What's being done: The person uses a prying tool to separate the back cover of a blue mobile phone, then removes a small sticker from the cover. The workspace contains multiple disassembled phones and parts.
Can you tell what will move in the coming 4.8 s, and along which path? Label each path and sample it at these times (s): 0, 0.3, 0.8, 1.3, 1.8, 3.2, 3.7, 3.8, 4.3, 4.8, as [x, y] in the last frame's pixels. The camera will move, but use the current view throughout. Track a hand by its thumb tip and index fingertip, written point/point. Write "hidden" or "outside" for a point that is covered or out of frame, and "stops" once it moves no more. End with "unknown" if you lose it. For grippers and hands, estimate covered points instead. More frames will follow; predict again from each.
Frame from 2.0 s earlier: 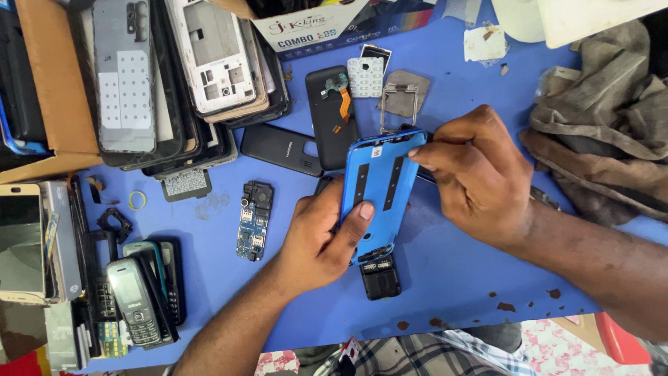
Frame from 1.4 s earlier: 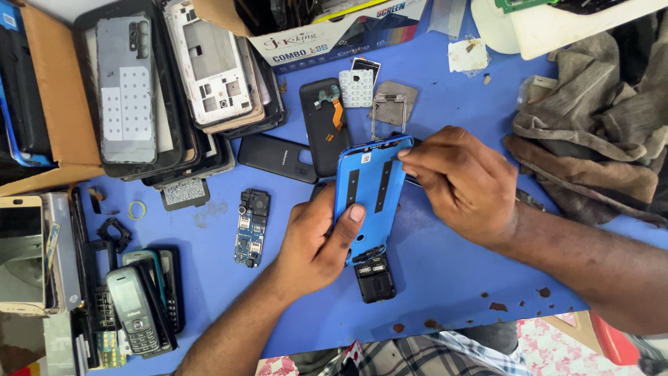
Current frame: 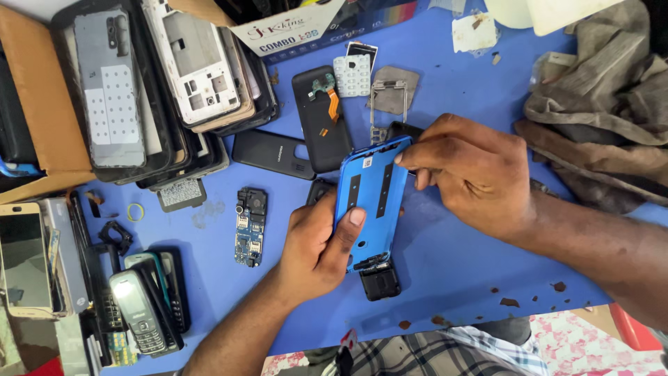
right hand: [437, 150]/[407, 159] [443, 152]/[407, 164] [423, 146]/[419, 150] [426, 149]/[412, 153] [444, 147]/[414, 159] [440, 148]/[410, 156] [440, 147]/[410, 163] [438, 147]/[410, 163] [436, 140]/[420, 148] [438, 146]/[411, 158]

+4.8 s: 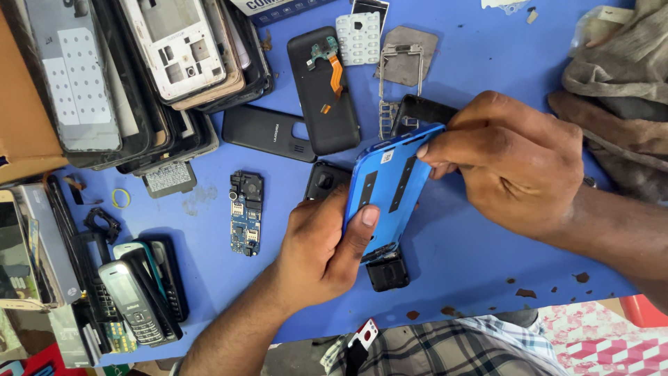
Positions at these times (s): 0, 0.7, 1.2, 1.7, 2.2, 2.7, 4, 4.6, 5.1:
blue phone back cover: [387, 192] [381, 199] [384, 196] [386, 191] [388, 190] [389, 193] [359, 194] [380, 196] [382, 198]
left hand: [374, 210]/[378, 195] [367, 206]/[382, 188] [370, 210]/[375, 199] [374, 209]/[378, 184] [374, 210]/[374, 181] [379, 214]/[376, 180] [348, 197]/[360, 187] [366, 205]/[371, 194] [371, 210]/[376, 194]
right hand: [462, 130]/[431, 146] [454, 133]/[429, 151] [442, 135]/[463, 96] [443, 121]/[450, 91] [433, 126]/[432, 98] [436, 147]/[425, 88] [462, 120]/[449, 116] [423, 152]/[417, 154] [424, 141]/[413, 146]

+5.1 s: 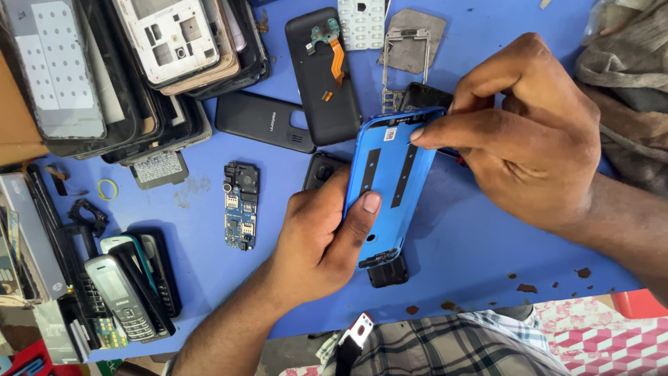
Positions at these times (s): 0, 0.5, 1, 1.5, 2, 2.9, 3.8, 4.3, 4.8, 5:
blue phone back cover: [388, 186] [390, 184] [395, 184] [392, 184] [397, 180] [397, 176] [399, 181] [394, 186] [388, 185] [389, 181]
left hand: [377, 198]/[381, 181] [374, 194]/[381, 184] [380, 197]/[382, 187] [379, 194]/[384, 184] [378, 199]/[383, 175] [378, 200]/[378, 170] [383, 204]/[385, 172] [380, 203]/[383, 189] [371, 201]/[374, 195] [374, 203]/[374, 195]
right hand: [435, 125]/[423, 129] [439, 118]/[434, 121] [447, 126]/[436, 131] [453, 123]/[430, 124] [455, 122]/[448, 134] [427, 160]/[428, 156] [456, 132]/[447, 131] [445, 132]/[438, 134] [446, 130]/[467, 127] [439, 134]/[452, 135]

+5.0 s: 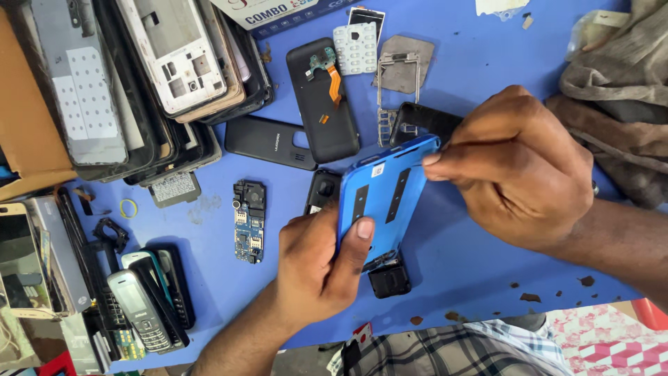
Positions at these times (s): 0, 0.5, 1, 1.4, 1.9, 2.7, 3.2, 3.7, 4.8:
left hand: [369, 223]/[370, 214] [368, 221]/[373, 199] [369, 221]/[373, 215] [376, 225]/[376, 219] [375, 226]/[381, 203] [361, 208]/[372, 197] [367, 210]/[375, 201] [370, 217]/[377, 207] [364, 214]/[372, 202]
right hand: [427, 155]/[437, 157] [431, 157]/[419, 158] [437, 145]/[437, 150] [435, 156]/[429, 156] [442, 155]/[427, 162] [448, 133]/[419, 139] [455, 133]/[427, 147] [459, 138]/[423, 151] [430, 150]/[441, 146]

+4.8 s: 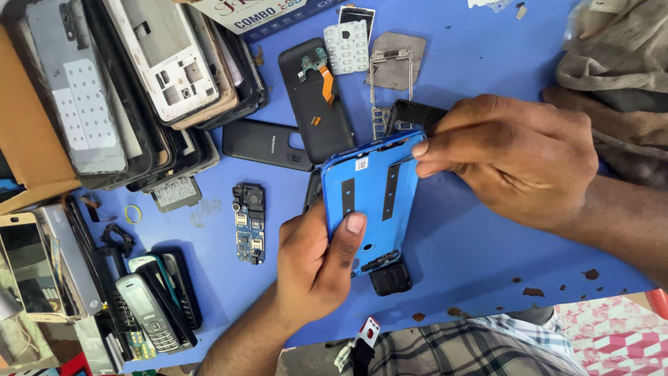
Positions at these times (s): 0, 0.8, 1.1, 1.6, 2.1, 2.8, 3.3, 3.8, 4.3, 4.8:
right hand: [421, 150]/[429, 145] [431, 152]/[410, 157] [426, 155]/[410, 160] [423, 145]/[405, 159] [416, 141]/[422, 151] [446, 145]/[409, 154] [424, 141]/[412, 151] [415, 143]/[411, 148] [439, 131]/[419, 143] [426, 143]/[415, 149]

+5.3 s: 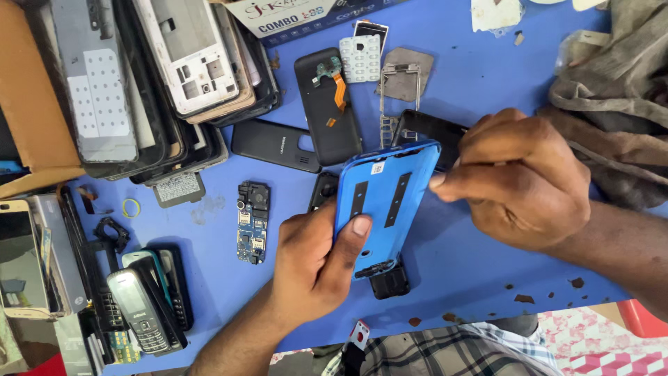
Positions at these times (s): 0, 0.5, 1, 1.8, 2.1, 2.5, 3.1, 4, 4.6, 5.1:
blue phone back cover: [382, 209] [387, 211] [388, 217] [391, 230] [389, 236] [386, 226] [383, 222] [382, 228] [370, 225] [369, 223]
left hand: [364, 221]/[371, 209] [371, 227]/[370, 203] [374, 236]/[376, 209] [380, 247]/[381, 217] [372, 242]/[383, 226] [369, 238]/[376, 210] [364, 238]/[368, 212] [368, 244]/[370, 213] [359, 233]/[371, 224] [355, 225]/[369, 217]
right hand: [435, 169]/[437, 175] [437, 155]/[431, 168] [436, 160]/[434, 171] [431, 182]/[421, 185] [420, 195]/[428, 196] [444, 163]/[441, 176] [451, 175]/[437, 178] [443, 170]/[429, 181] [423, 176]/[414, 175] [414, 180]/[403, 165]

